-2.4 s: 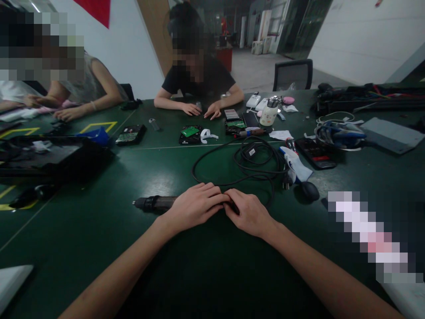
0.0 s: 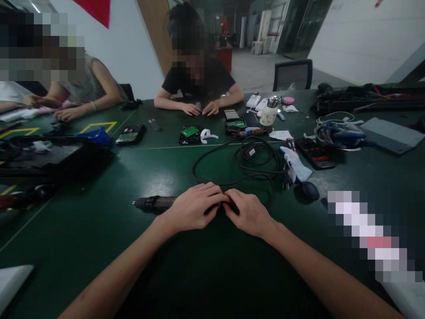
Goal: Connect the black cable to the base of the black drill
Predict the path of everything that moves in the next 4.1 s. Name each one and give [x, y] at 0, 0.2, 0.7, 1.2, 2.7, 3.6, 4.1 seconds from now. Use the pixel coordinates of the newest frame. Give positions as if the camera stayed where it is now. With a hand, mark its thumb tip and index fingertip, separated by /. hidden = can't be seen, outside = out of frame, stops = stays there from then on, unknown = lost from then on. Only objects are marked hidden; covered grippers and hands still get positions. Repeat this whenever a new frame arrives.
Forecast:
black electric drill: [172, 204] [172, 204] [172, 204] [171, 204] [141, 210] [179, 204] [176, 201]
left hand: [218, 208]/[229, 201] [220, 208]/[228, 201] [219, 207]/[229, 200] [221, 206]/[228, 199] [181, 214]/[177, 204] [220, 211]/[222, 201] [216, 206]/[221, 199]
right hand: [227, 205]/[225, 203] [226, 205]/[225, 202] [227, 205]/[225, 203] [227, 206]/[224, 202] [218, 212]/[215, 214] [251, 220]/[236, 211] [238, 208]/[232, 206]

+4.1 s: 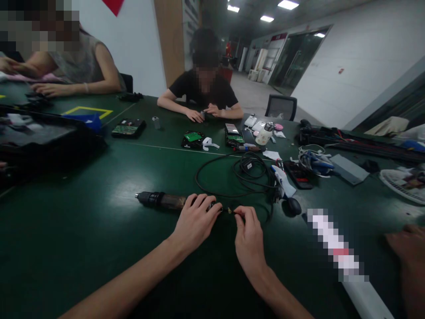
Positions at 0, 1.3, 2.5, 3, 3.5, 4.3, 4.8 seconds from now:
black electric drill: [179, 203] [175, 202] [176, 202] [176, 203] [176, 203] [170, 211] [168, 213]
left hand: [217, 211]/[222, 204] [214, 210]/[219, 204] [216, 213]/[220, 207] [216, 212]/[218, 209] [217, 216]/[220, 210] [217, 216]/[216, 211] [215, 219]/[218, 213]
right hand: [239, 214]/[233, 212] [228, 211]/[224, 208] [226, 213]/[222, 211] [225, 214]/[221, 211] [225, 214]/[222, 212] stops

